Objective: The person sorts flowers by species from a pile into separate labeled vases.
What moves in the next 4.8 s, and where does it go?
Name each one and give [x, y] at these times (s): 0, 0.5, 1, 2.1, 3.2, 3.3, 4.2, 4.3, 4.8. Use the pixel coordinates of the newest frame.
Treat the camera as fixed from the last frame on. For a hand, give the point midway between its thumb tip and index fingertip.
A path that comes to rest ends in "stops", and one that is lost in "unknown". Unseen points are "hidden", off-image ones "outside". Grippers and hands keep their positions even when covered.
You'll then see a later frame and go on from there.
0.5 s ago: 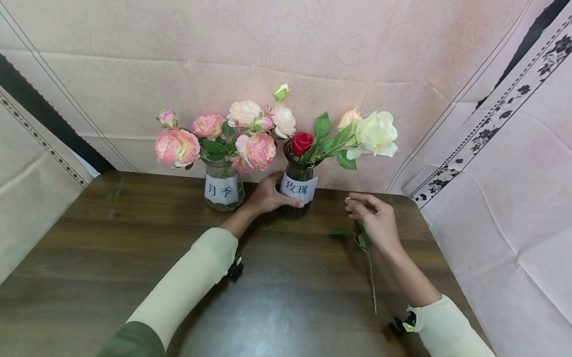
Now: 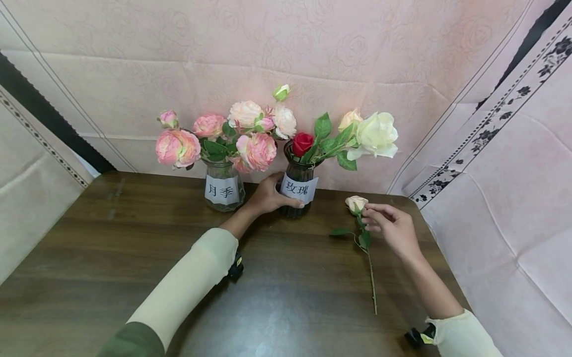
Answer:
pale peach rose with leafy stem: [366, 248] [366, 248] [366, 248] [358, 241] [380, 203] [382, 200] [399, 173] [397, 168] [389, 146]
right hand: [365, 207] [373, 226] [374, 251] [357, 253] [366, 211] [368, 207] [376, 177] [374, 172] [356, 154]

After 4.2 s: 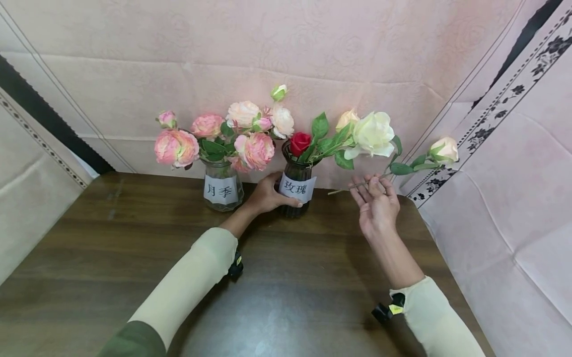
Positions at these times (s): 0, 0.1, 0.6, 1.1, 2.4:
pale peach rose with leafy stem: [395, 172] [393, 167] [385, 144] [381, 139] [364, 133]
right hand: [373, 175] [371, 171] [353, 153] [351, 142] [328, 151]

